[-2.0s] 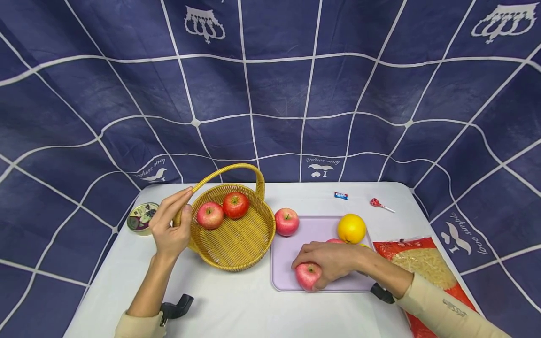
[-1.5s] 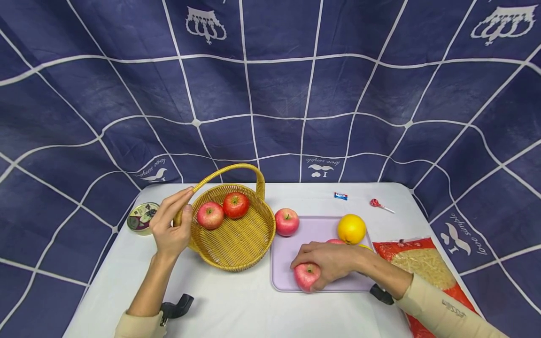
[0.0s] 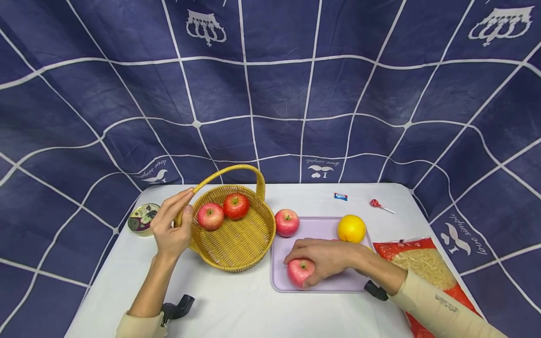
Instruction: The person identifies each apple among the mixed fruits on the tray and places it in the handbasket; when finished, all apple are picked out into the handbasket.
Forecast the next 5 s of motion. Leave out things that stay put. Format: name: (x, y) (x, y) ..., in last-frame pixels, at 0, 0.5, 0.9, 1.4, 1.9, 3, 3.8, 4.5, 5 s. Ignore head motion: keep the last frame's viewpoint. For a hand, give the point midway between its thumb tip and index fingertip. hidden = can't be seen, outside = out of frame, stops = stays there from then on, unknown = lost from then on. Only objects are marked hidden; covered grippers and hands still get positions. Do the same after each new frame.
pink-red apple: (301, 272) (295, 272) (289, 269) (280, 261) (271, 253) (251, 248) (234, 240) (229, 243) (220, 245)
right hand: (291, 279) (284, 279) (279, 277) (269, 268) (259, 261) (238, 253) (223, 243) (216, 247) (210, 245)

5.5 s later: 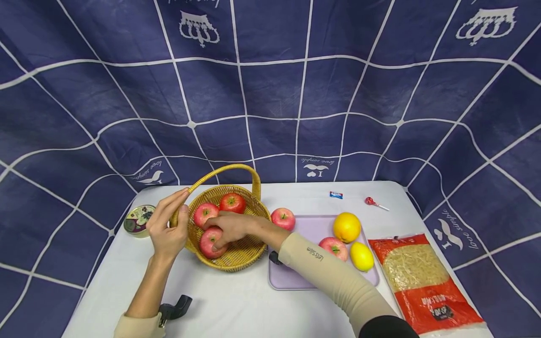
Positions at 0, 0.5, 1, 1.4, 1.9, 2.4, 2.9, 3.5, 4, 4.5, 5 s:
right hand: (203, 242) (205, 242) (207, 239) (213, 235) (232, 224) (259, 218) (275, 213) (276, 220) stops

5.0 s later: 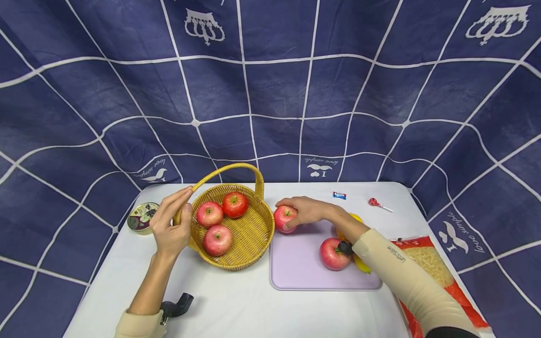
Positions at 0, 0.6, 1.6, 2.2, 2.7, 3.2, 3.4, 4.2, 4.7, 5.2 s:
pink-red apple: (286, 219) (294, 214) (285, 216) (262, 225) (251, 236) (240, 248) (239, 249) (236, 250) (223, 248) (223, 247)
right hand: (278, 219) (284, 214) (275, 215) (252, 225) (239, 240) (228, 252) (227, 252) (226, 250) (213, 247) (213, 246)

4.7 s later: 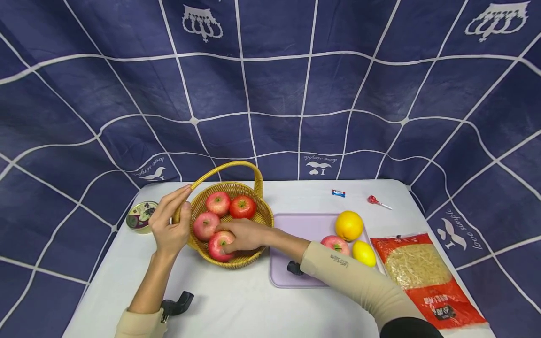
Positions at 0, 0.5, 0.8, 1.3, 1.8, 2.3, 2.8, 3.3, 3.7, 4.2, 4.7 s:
pink-red apple: (336, 246) (336, 246) (336, 246) (336, 246) (336, 246) (336, 246) (335, 252) (332, 253) (326, 252) (306, 248) (285, 238)
right hand: (212, 246) (212, 244) (215, 243) (238, 228) (288, 224) (318, 245) (326, 257) (323, 257) (317, 257) (298, 251) (275, 239)

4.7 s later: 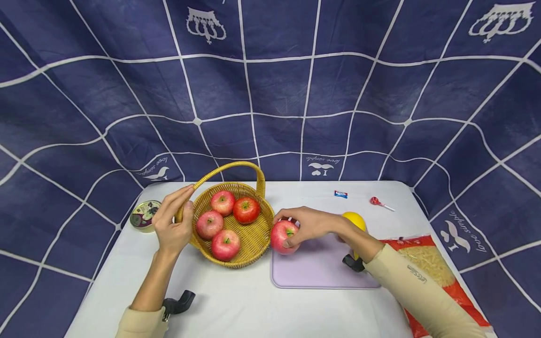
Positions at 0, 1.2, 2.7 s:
pink-red apple: (285, 237) (255, 232) (253, 237)
right hand: (277, 239) (245, 236) (243, 238)

